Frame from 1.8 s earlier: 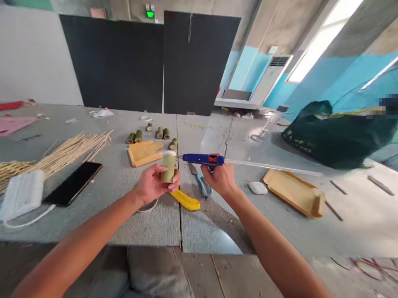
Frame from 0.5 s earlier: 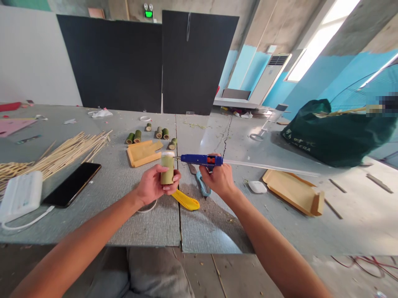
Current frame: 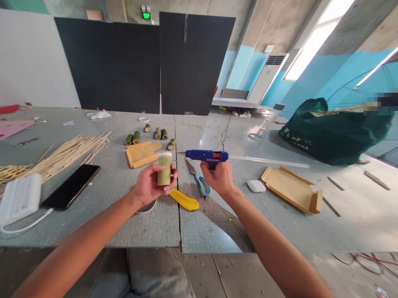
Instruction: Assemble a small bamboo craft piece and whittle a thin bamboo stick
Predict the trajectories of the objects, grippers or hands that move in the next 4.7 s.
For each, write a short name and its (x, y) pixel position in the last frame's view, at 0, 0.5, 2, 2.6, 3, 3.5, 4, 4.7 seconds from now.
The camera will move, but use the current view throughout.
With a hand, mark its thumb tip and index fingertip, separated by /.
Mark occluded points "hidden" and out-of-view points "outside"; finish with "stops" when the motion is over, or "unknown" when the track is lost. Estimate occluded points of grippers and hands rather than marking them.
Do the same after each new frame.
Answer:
paper-capped bamboo tube: (164, 170) (165, 173) (165, 173) (165, 173) (169, 173) (174, 168) (175, 168) (180, 174)
blue hot glue gun: (208, 156) (204, 161) (205, 161) (203, 163) (209, 149) (201, 161) stops
left hand: (164, 167)/(172, 169) (167, 174)/(172, 172) (167, 173)/(173, 171) (167, 173)/(173, 171) (178, 171)/(178, 171) (180, 172)/(177, 170) (183, 175)/(179, 169) (187, 184)/(186, 176)
right hand: (203, 162)/(206, 169) (199, 164)/(200, 162) (201, 163)/(201, 160) (200, 164)/(201, 160) (211, 155)/(214, 149) (212, 164)/(211, 156) (205, 159)/(196, 151) (189, 170)/(187, 167)

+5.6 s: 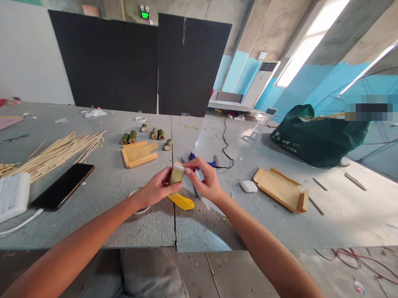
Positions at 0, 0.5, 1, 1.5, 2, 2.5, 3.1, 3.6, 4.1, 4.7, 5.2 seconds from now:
paper-capped bamboo tube: (177, 175) (176, 176) (172, 187) (170, 189) (169, 190) (171, 182) (171, 180) (177, 174) (185, 190) (153, 151) (114, 104)
left hand: (184, 184)/(181, 178) (183, 183)/(181, 180) (179, 170)/(180, 180) (180, 174)/(179, 184) (174, 169)/(182, 187) (174, 168)/(176, 184) (175, 168)/(176, 184) (181, 177)/(183, 172) (183, 180)/(182, 194) (161, 151)/(167, 133) (88, 79)/(121, 79)
right hand: (186, 170)/(183, 168) (182, 172)/(182, 170) (180, 174)/(179, 172) (180, 175)/(175, 172) (179, 178)/(173, 172) (184, 176)/(179, 164) (184, 173)/(184, 159) (186, 172)/(180, 160) (191, 175)/(171, 173) (171, 170)/(168, 164) (90, 104)/(107, 106)

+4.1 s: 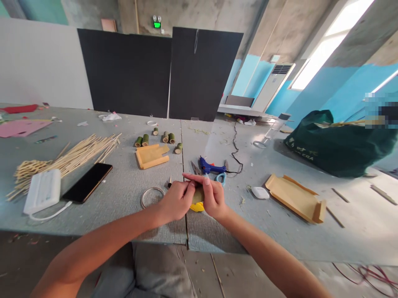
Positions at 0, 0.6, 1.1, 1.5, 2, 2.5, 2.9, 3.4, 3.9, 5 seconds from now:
paper-capped bamboo tube: (198, 193) (171, 156) (141, 116) (159, 111) (97, 117) (157, 176) (149, 168) (148, 168) (147, 169) (139, 163)
left hand: (196, 183)/(195, 197) (177, 156)/(182, 139) (122, 96)/(147, 95) (118, 109)/(158, 91) (68, 78)/(109, 46) (160, 162)/(172, 166) (153, 170)/(153, 166) (153, 174)/(151, 163) (148, 159)/(155, 160) (142, 152)/(147, 159)
right hand: (204, 180)/(184, 176) (185, 174)/(181, 167) (124, 117)/(133, 116) (183, 82)/(162, 74) (109, 137)/(115, 101) (161, 177)/(144, 175) (174, 180)/(159, 173) (179, 179)/(170, 180) (179, 179)/(169, 180) (161, 165)/(164, 167)

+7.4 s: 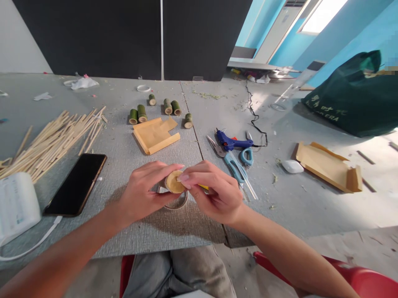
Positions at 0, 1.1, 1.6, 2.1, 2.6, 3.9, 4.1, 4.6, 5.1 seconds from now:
paper-capped bamboo tube: (175, 182) (175, 182) (170, 175) (158, 160) (158, 161) (161, 157) stops
short thin bamboo stick: (181, 176) (180, 177) (209, 164) (186, 154) (185, 155) hidden hidden hidden hidden
left hand: (181, 187)/(188, 166) (182, 186)/(187, 167) (174, 173)/(180, 161) (163, 157)/(167, 149) (163, 159)/(168, 150) (167, 161)/(163, 143) (167, 162)/(163, 144) (166, 162)/(163, 143) (166, 165)/(159, 136)
right hand: (188, 182)/(180, 183) (185, 183)/(178, 182) (212, 149)/(208, 144) (187, 153)/(183, 151) (186, 154)/(183, 152) (189, 158)/(184, 155) (188, 157)/(182, 156) (189, 159)/(182, 156) (187, 159)/(181, 156)

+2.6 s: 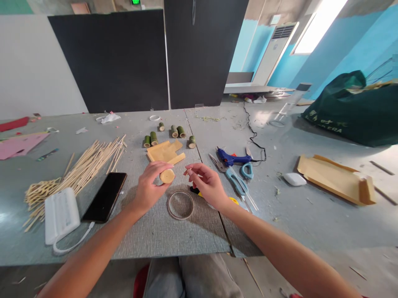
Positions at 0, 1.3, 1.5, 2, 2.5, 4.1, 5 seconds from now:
thin pale string: hidden hidden hidden hidden hidden (31, 51) (67, 94)
left hand: (171, 175)/(173, 167) (174, 177)/(170, 163) (174, 178)/(170, 163) (173, 178)/(170, 163) (173, 181)/(167, 157) outside (78, 75)/(78, 87)
right hand: (188, 171)/(185, 169) (192, 174)/(187, 172) (191, 173)/(187, 173) (192, 175)/(186, 173) (191, 176)/(186, 173) (182, 173)/(177, 173) (162, 153)/(175, 165)

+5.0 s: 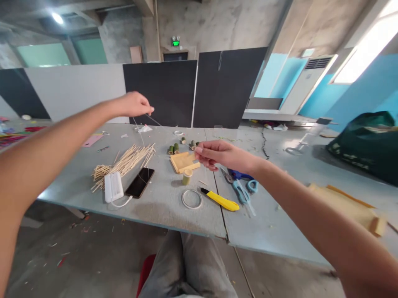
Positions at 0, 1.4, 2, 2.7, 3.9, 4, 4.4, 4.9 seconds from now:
thin pale string: (154, 122) (186, 167) (186, 168) stops
left hand: (153, 110)/(149, 115) (188, 169)/(189, 172) stops
right hand: (194, 150)/(198, 158) (185, 159)/(183, 155) (185, 159)/(184, 154) (184, 160)/(183, 155) stops

